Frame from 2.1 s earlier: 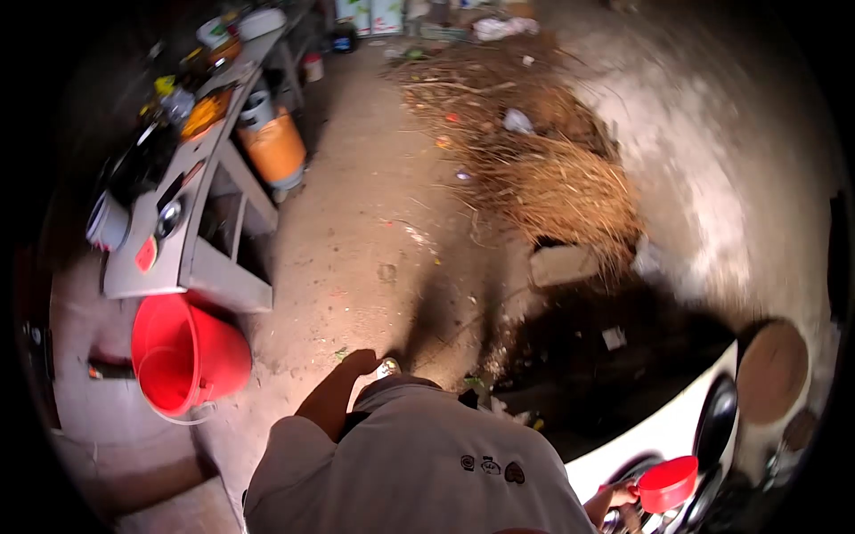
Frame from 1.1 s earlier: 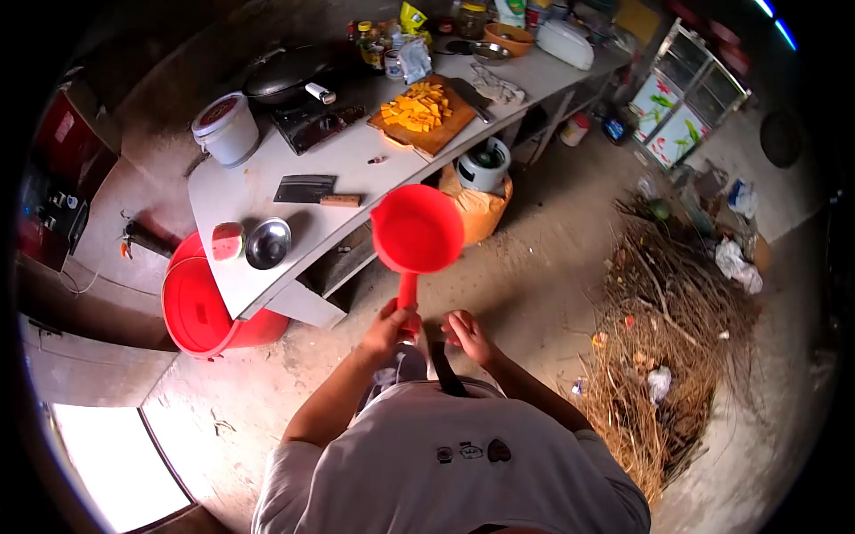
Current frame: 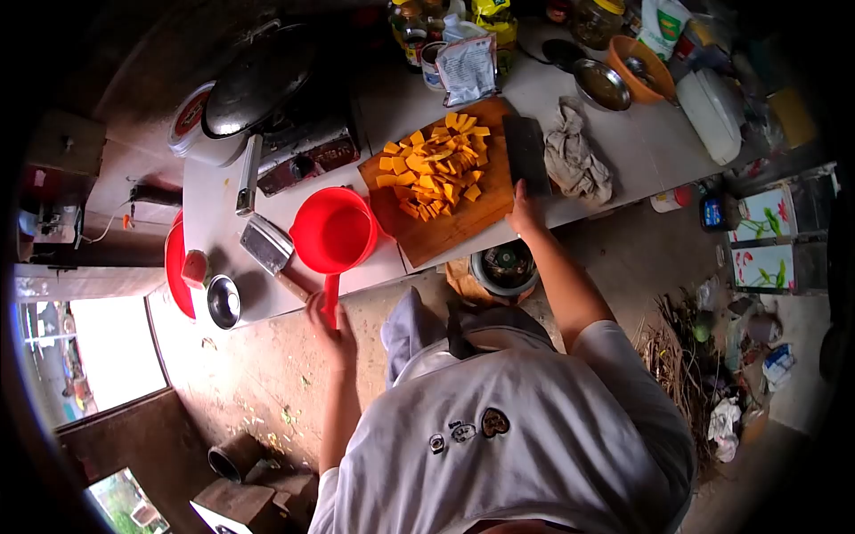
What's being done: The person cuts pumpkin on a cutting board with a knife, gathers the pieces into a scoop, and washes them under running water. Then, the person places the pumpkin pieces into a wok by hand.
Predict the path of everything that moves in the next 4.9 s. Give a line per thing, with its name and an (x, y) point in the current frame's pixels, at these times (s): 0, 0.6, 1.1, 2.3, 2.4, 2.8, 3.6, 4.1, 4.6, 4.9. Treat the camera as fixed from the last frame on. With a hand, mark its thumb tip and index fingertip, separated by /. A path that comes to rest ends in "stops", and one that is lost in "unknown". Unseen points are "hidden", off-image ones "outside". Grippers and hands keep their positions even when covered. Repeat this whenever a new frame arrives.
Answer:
cleaver with steel handle: (525, 158) (520, 216) (451, 232) (356, 228) (361, 228) (507, 208) (464, 214) (465, 219) (358, 264) (320, 261)
pile of orange pumpkin pieces: (434, 167) (438, 156) (433, 155) (399, 166) (399, 166) (416, 151) (431, 152) (417, 153) (318, 215) (312, 237)
left hand: (338, 305)/(322, 292) (461, 217)/(433, 172) (458, 200)/(447, 177) (326, 221)/(307, 215) (327, 231)/(310, 225) (433, 181)/(412, 157) (473, 186)/(462, 164) (476, 186)/(465, 159) (356, 221)/(332, 205) (321, 218)/(314, 215)
right hand: (510, 211)/(521, 180) (538, 255)/(534, 267) (463, 250)/(465, 264) (401, 264)/(419, 268) (410, 260)/(428, 265) (523, 248)/(521, 264) (472, 232)/(473, 246) (479, 237)/(478, 253) (381, 273)/(390, 287) (338, 270)/(350, 280)

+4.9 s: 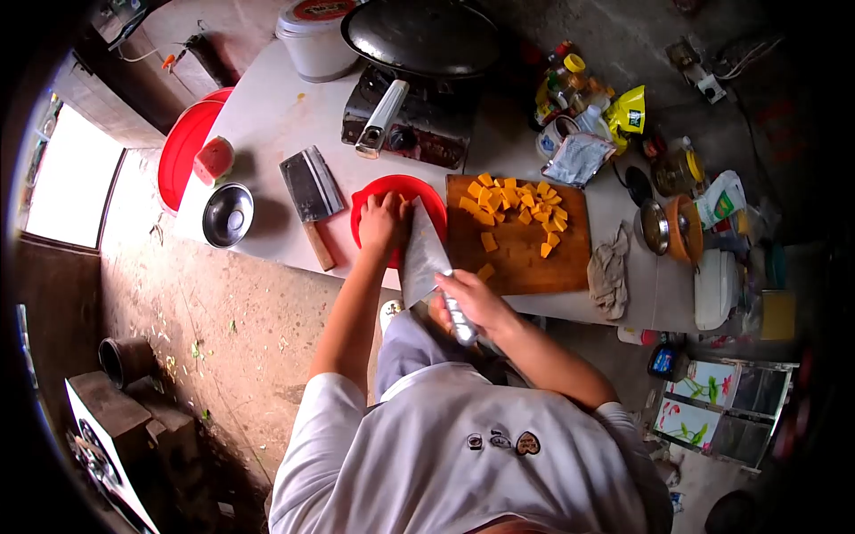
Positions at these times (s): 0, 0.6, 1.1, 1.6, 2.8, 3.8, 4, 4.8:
cleaver with steel handle: (425, 256) (577, 258) (559, 214) (580, 281) (462, 242) (539, 228) (567, 257) (518, 273)
pile of orange pumpkin pieces: (395, 218) (411, 217) (530, 208) (519, 221) (424, 207) (407, 222) stops
left hand: (408, 204)/(396, 195) (512, 206)/(508, 186) (543, 231)/(542, 195) (554, 266)/(554, 223) (455, 226)/(443, 198) (517, 227)/(514, 206) (512, 235)/(505, 206) (538, 252)/(537, 226)
right hand: (437, 276)/(440, 290) (577, 303)/(580, 304) (583, 250)/(587, 244) (584, 314)/(576, 322) (483, 288)/(481, 302) (560, 270)/(566, 267) (578, 300)/(578, 303) (523, 297)/(515, 305)

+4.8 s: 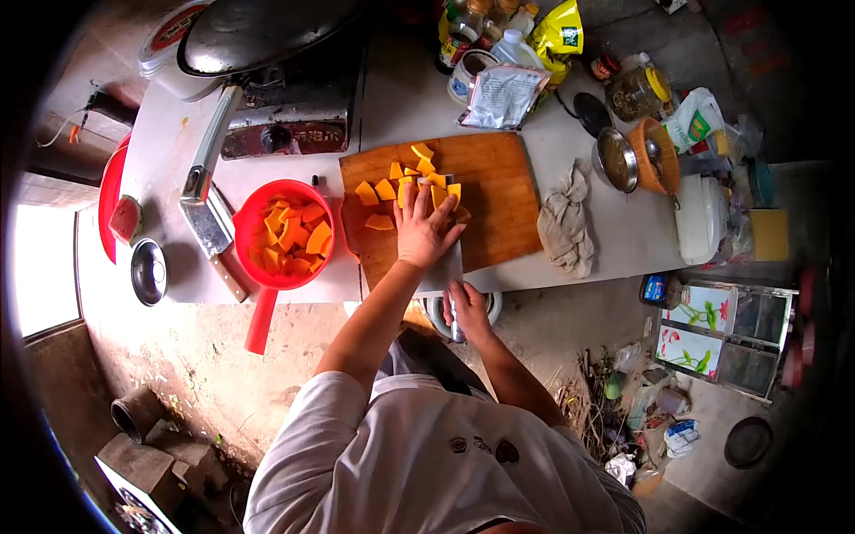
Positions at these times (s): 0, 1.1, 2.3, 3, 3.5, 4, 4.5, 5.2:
red plastic scoop with handle: (285, 235) (285, 235) (285, 235) (285, 235) (285, 234) (291, 230) (171, 361) (79, 328)
cleaver with steel handle: (442, 256) (352, 232) (478, 232) (379, 233) (389, 217) (425, 206) stops
pile of orange pumpkin pieces: (294, 236) (289, 228) (290, 235) (290, 235) (290, 232) (294, 231) (179, 360) (83, 329)
left hand: (460, 228)/(453, 197) (288, 233)/(276, 222) (441, 224)/(424, 181) (386, 215)/(362, 178) (250, 251)/(248, 251) (293, 308)/(298, 306) (191, 449)/(197, 439) (79, 365)/(83, 364)
right hand: (452, 284)/(446, 295) (392, 297)/(409, 302) (491, 274)/(486, 286) (393, 290)/(397, 305) (401, 289)/(408, 303) (418, 273)/(422, 247) (254, 383)/(242, 376) (85, 316)/(91, 316)

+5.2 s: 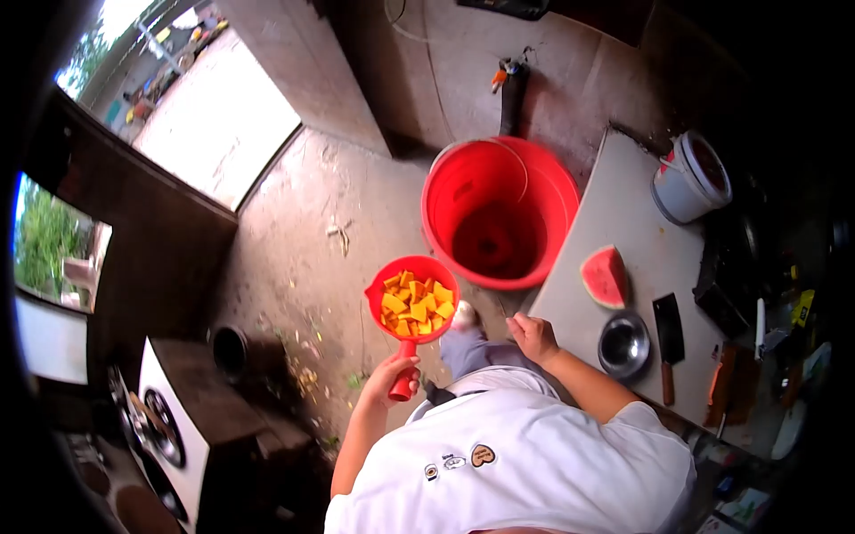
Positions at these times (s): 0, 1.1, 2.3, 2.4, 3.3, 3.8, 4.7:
red plastic scoop with handle: (413, 300) (479, 107) (484, 118) stops
pile of orange pumpkin pieces: (415, 304) (481, 114) (487, 124) stops
left hand: (414, 359)/(415, 359) (450, 110)/(449, 114) (457, 120)/(456, 123) stops
right hand: (508, 322)/(519, 329) (504, 88)/(510, 79) (507, 82)/(510, 77) (506, 81)/(510, 77) (507, 89)/(516, 90) stops

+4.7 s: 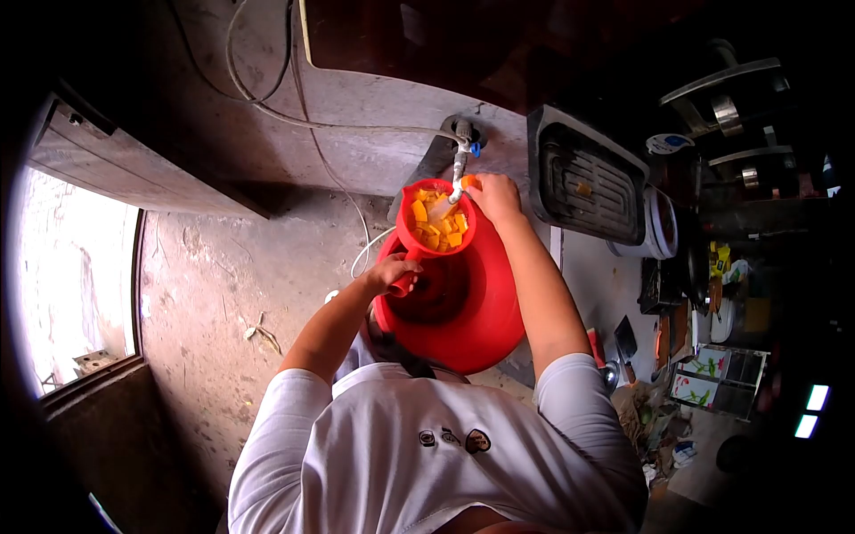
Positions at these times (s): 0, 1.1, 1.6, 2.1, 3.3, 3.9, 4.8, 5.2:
red plastic scoop with handle: (436, 219) (362, 288) (198, 451) (178, 523) outside outside outside outside
pile of orange pumpkin pieces: (437, 220) (357, 302) (205, 448) (182, 533) outside outside outside outside
left hand: (420, 268)/(418, 268) (350, 366)/(352, 360) (243, 489)/(239, 479) outside/(204, 532) outside outside outside outside
right hand: (469, 186)/(477, 175) (346, 297)/(344, 259) (200, 440)/(194, 417) (176, 531)/(170, 529) outside outside outside outside

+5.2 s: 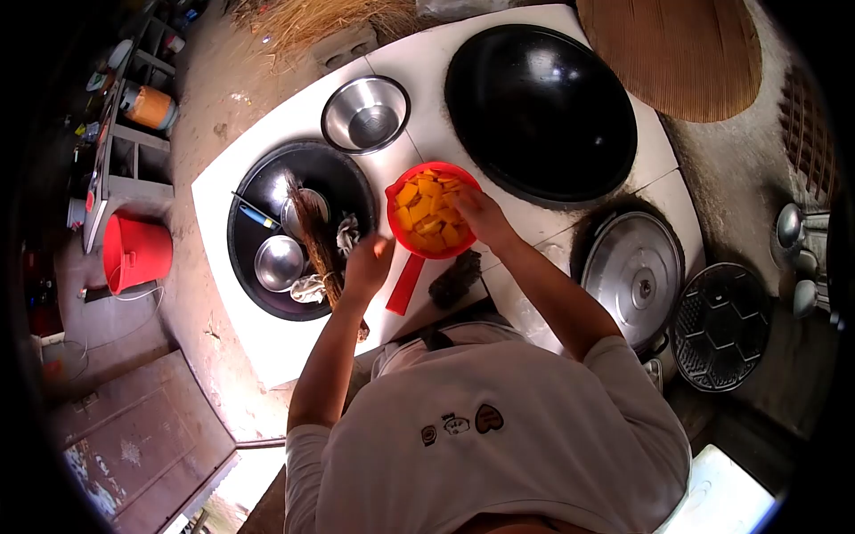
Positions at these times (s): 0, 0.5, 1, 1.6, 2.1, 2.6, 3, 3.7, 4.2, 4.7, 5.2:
left hand: (393, 246)/(389, 241) (423, 187)/(413, 194) (424, 207)/(418, 191) (420, 188)/(437, 201) (427, 197)/(419, 192) (415, 190)/(427, 193) (425, 188)/(421, 193) (416, 200)/(419, 195) (427, 191)/(426, 189) (413, 194)/(422, 189) (436, 197)/(426, 186)
right hand: (455, 198)/(459, 187) (429, 191)/(437, 193) (441, 206)/(435, 195) (433, 187)/(442, 190) (444, 186)/(439, 184) (449, 176)/(440, 180) (438, 181)/(438, 184) (447, 182)/(438, 182) (439, 180)/(435, 182) (447, 181)/(437, 181) (447, 185)/(438, 186)

